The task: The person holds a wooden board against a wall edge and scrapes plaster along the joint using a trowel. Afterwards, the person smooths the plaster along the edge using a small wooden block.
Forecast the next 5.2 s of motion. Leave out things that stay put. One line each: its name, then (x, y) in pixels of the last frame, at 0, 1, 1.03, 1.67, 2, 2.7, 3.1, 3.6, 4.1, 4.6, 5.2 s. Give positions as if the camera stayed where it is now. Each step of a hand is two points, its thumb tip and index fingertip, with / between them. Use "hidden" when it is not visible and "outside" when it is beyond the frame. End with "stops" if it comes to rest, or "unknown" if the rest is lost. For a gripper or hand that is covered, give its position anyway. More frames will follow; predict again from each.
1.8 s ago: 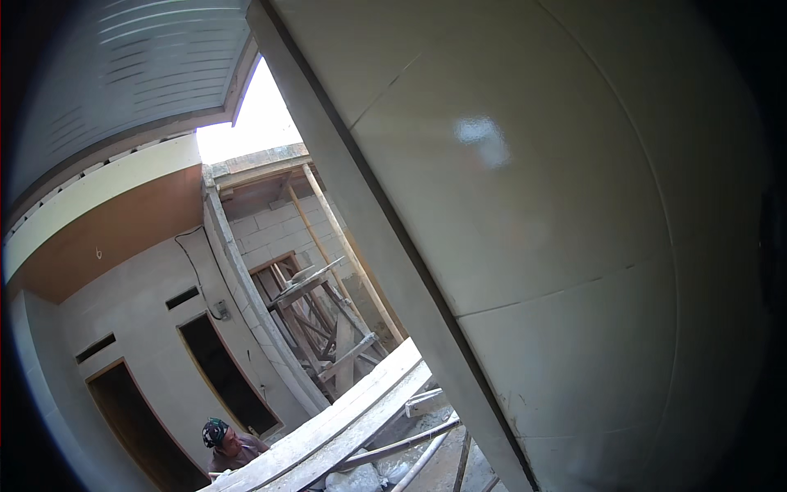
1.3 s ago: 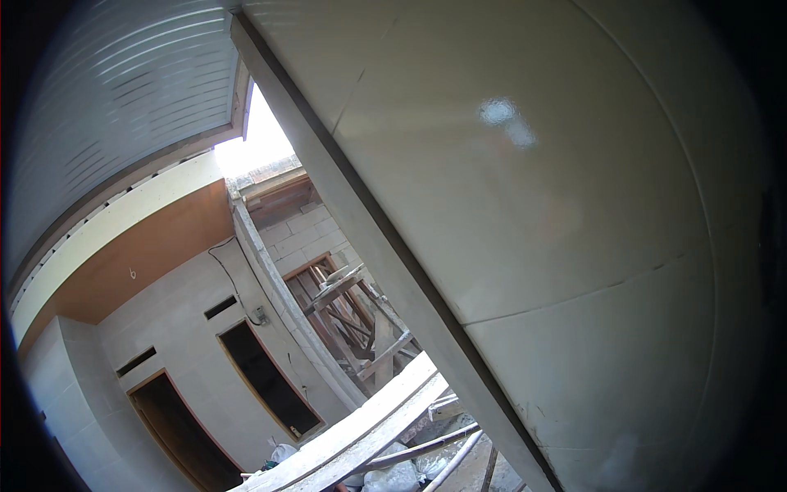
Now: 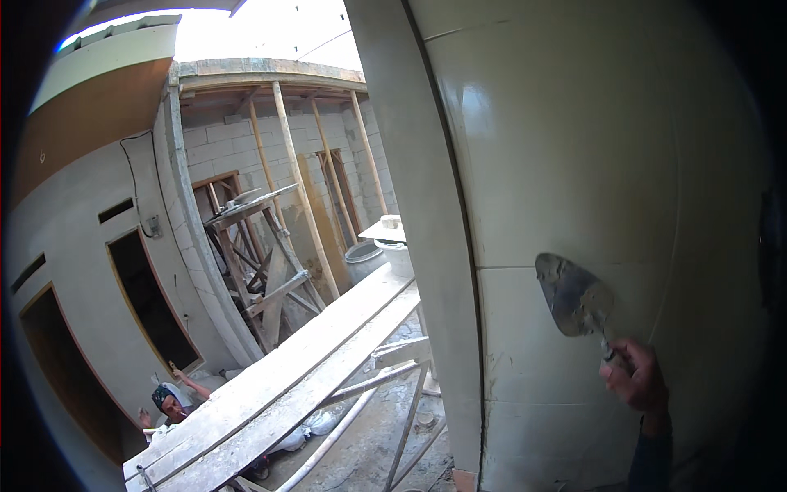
metal trowel with wooden handle: (583, 310) (509, 134) (509, 138) (503, 98) (499, 124) (476, 111) (481, 233) (515, 396) (482, 432) (482, 444) (486, 459)
left hand: outside outside outside outside outside outside outside (333, 463)/(337, 452) (296, 440)/(300, 431) (266, 426)/(269, 420) (229, 387)/(233, 386)
right hand: (607, 369)/(609, 352) (548, 142)/(577, 160) (548, 141)/(578, 160) (541, 94)/(577, 112) (537, 122)/(571, 138) (518, 94)/(503, 119) (528, 236)/(509, 260) (535, 431)/(528, 434) (512, 481)/(508, 475) (509, 481)/(503, 483) (506, 490)/(499, 491)

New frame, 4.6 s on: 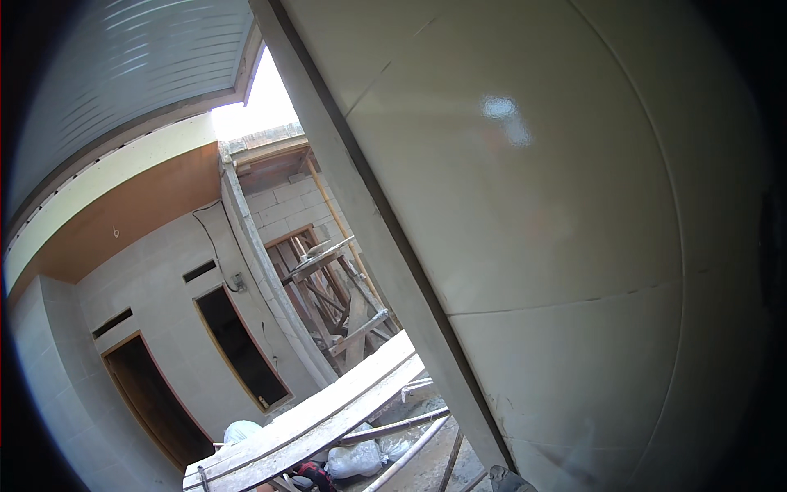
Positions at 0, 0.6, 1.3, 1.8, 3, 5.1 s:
metal trowel with wooden handle: (512, 482) outside (536, 467) (480, 323) (460, 354) outside
left hand: (308, 444)/(315, 441) (282, 411)/(289, 411) outside outside outside outside
right hand: outside outside outside (449, 371)/(468, 368) (428, 387)/(442, 394) outside

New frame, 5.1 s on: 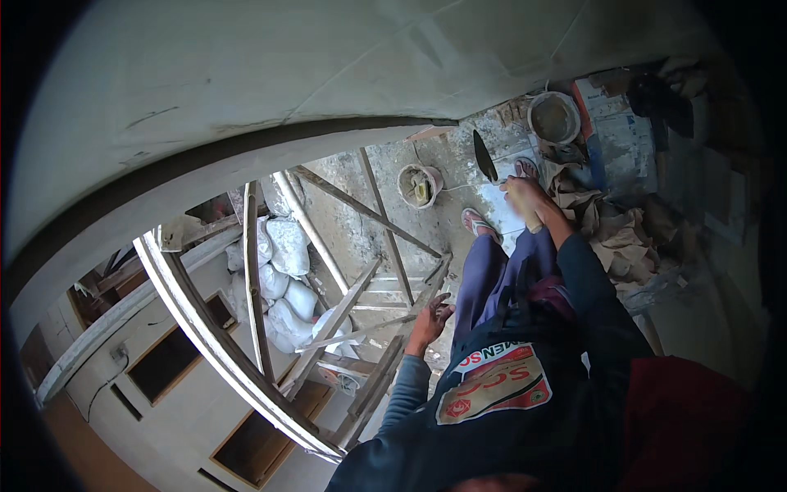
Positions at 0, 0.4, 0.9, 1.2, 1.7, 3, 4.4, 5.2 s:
metal trowel with wooden handle: (489, 170) (484, 163) (465, 141) (465, 142) (458, 147) (467, 147) (463, 136) (470, 146)
left hand: (452, 304)/(445, 292) (438, 217)/(427, 204) (427, 146)/(416, 145) (426, 134)/(423, 134) (426, 132)/(425, 133) (433, 130)/(434, 136) (433, 127)/(431, 132) (429, 126)/(429, 131)
right hand: (507, 174)/(503, 187) (493, 176)/(497, 181) (473, 145)/(477, 154) (471, 146)/(475, 153) (471, 155)/(476, 162) (478, 149)/(483, 157) (483, 151)/(482, 142) (484, 150)/(485, 156)

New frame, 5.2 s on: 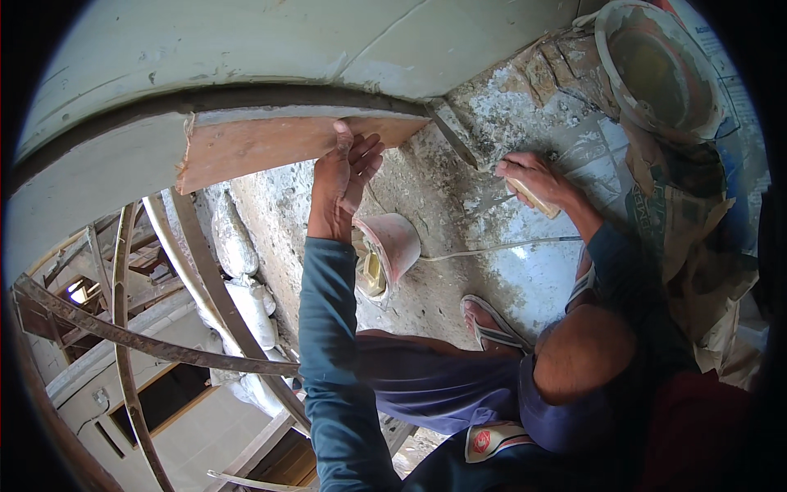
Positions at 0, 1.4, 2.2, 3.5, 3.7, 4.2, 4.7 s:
metal trowel with wooden handle: (467, 155) (448, 156) (460, 150) (440, 130) (448, 114) (435, 141) (425, 123)
right hand: (500, 162)/(506, 176) (432, 199)/(448, 174) (498, 143)/(480, 156) (502, 152)/(493, 157) (497, 127)/(488, 127) (474, 139)/(473, 149) (467, 111)/(468, 127)

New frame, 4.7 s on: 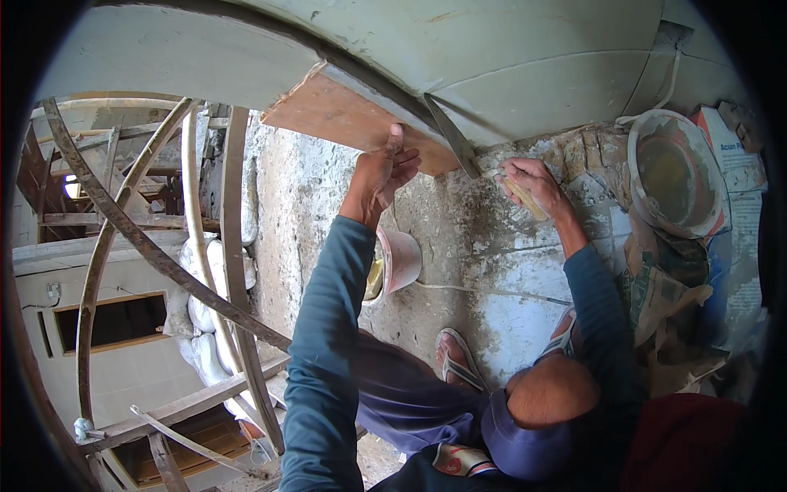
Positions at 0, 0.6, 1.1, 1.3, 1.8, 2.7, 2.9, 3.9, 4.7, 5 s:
metal trowel with wooden handle: (469, 161) (467, 161) (463, 178) (451, 156) (503, 152) (520, 99) (521, 107) (555, 107) (539, 105) (532, 105)
left hand: (396, 120)/(403, 141) (396, 120)/(403, 139) (396, 122)/(403, 139) (395, 121)/(404, 137) (398, 119)/(404, 134) (355, 177)/(365, 183) (359, 199)/(367, 196) (367, 202)/(373, 197) (363, 205)/(371, 199) (360, 204)/(369, 198)
right hand: (506, 164)/(502, 178) (505, 163)/(499, 179) (498, 177)/(493, 191) (495, 158)/(492, 174) (529, 200)/(532, 195) (542, 153)/(551, 137) (539, 154)/(548, 137) (571, 154)/(578, 136) (556, 150)/(563, 130) (546, 150)/(555, 133)

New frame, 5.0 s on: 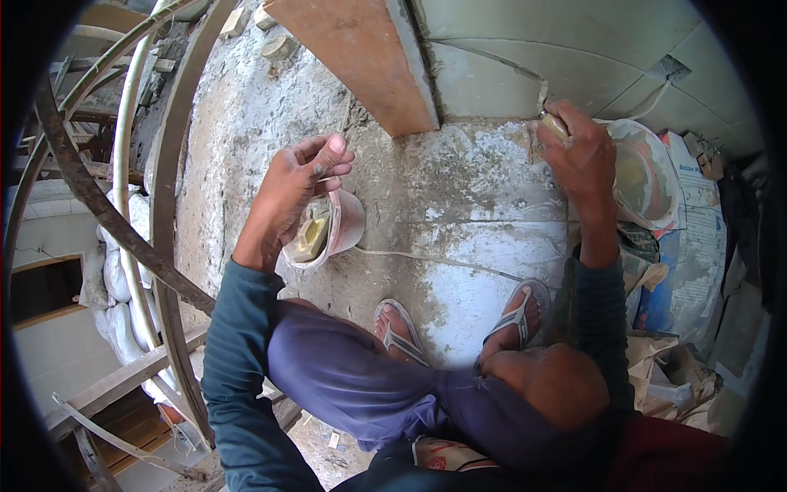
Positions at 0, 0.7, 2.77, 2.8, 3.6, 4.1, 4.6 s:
metal trowel with wooden handle: (536, 80) (471, 114) (429, 135) (430, 134) (426, 131) (433, 137) (437, 141)
left hand: (339, 133)/(337, 138) (343, 137)/(328, 125) (364, 107)/(380, 56) (363, 107)/(380, 56) (364, 95)/(379, 58) (361, 99)/(380, 57) (362, 104)/(383, 55)
right hand: (541, 121)/(551, 110) (509, 141)/(499, 140) (465, 136)/(460, 156) (466, 136)/(461, 156) (464, 136)/(459, 159) (467, 141)/(466, 163) (471, 146)/(473, 170)

